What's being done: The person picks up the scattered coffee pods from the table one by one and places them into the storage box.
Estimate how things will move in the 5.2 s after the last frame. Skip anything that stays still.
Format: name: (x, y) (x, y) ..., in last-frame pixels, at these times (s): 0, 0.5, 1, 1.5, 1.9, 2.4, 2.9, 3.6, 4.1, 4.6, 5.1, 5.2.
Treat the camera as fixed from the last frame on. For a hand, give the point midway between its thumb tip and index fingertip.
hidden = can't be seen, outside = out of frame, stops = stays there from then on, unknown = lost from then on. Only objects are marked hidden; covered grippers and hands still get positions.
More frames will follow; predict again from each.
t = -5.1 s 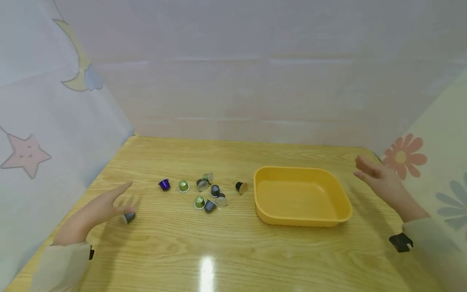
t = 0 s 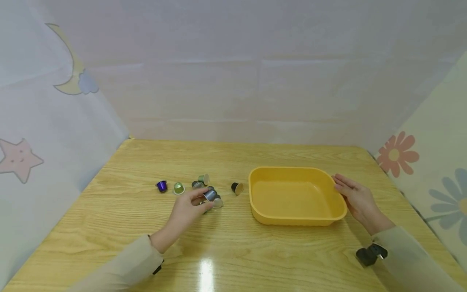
blue-grey coffee pod: (210, 195) (224, 195) (236, 196) (246, 195) (254, 194) (265, 194) (277, 197) (284, 200) (283, 213) stops
left hand: (216, 198) (230, 198) (241, 198) (252, 196) (260, 197) (270, 196) (281, 200) (289, 202) (288, 198) (260, 181) (227, 177) (223, 177)

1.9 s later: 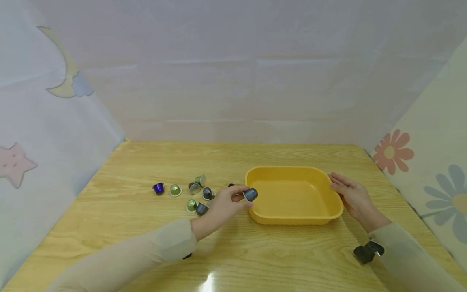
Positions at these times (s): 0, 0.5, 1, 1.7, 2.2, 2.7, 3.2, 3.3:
blue-grey coffee pod: (251, 195) (262, 194) (274, 197) (281, 200) (280, 213) stops
left hand: (257, 197) (267, 196) (278, 200) (286, 202) (285, 197) (256, 181) (223, 178) (220, 178)

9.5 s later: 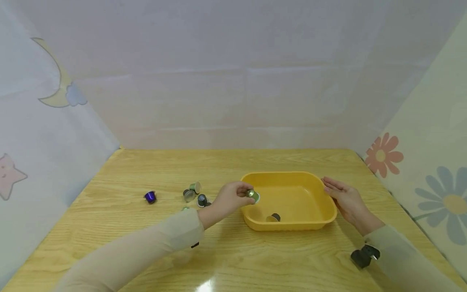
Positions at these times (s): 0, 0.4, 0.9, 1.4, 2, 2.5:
light green coffee pod: (252, 195) (258, 197) (259, 198) (264, 214) stops
left hand: (260, 196) (264, 196) (267, 198) (268, 196) (246, 186) (218, 181)

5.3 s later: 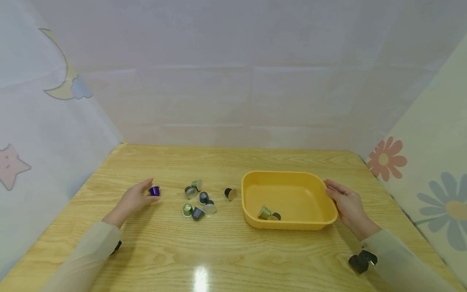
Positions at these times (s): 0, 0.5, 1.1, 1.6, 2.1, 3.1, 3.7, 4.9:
purple coffee pod: (155, 191) (154, 191) (155, 192) (160, 193) (167, 193) (187, 194) (198, 191) (223, 187)
left hand: (160, 189) (159, 192) (161, 193) (166, 193) (173, 194) (193, 196) (204, 192) (230, 188)

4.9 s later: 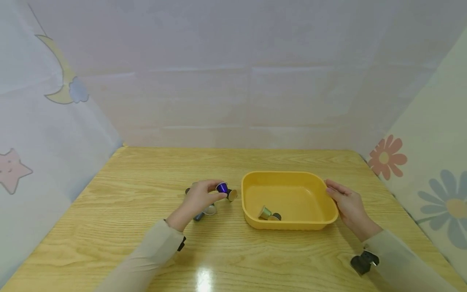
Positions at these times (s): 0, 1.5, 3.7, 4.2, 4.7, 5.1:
purple coffee pod: (223, 188) (251, 188) (250, 202) stops
black coffee pod: (231, 195) hidden (228, 187) (234, 179) (245, 176) (253, 178)
left hand: (230, 189) (259, 188) (235, 189) (241, 180) (253, 177) (261, 179)

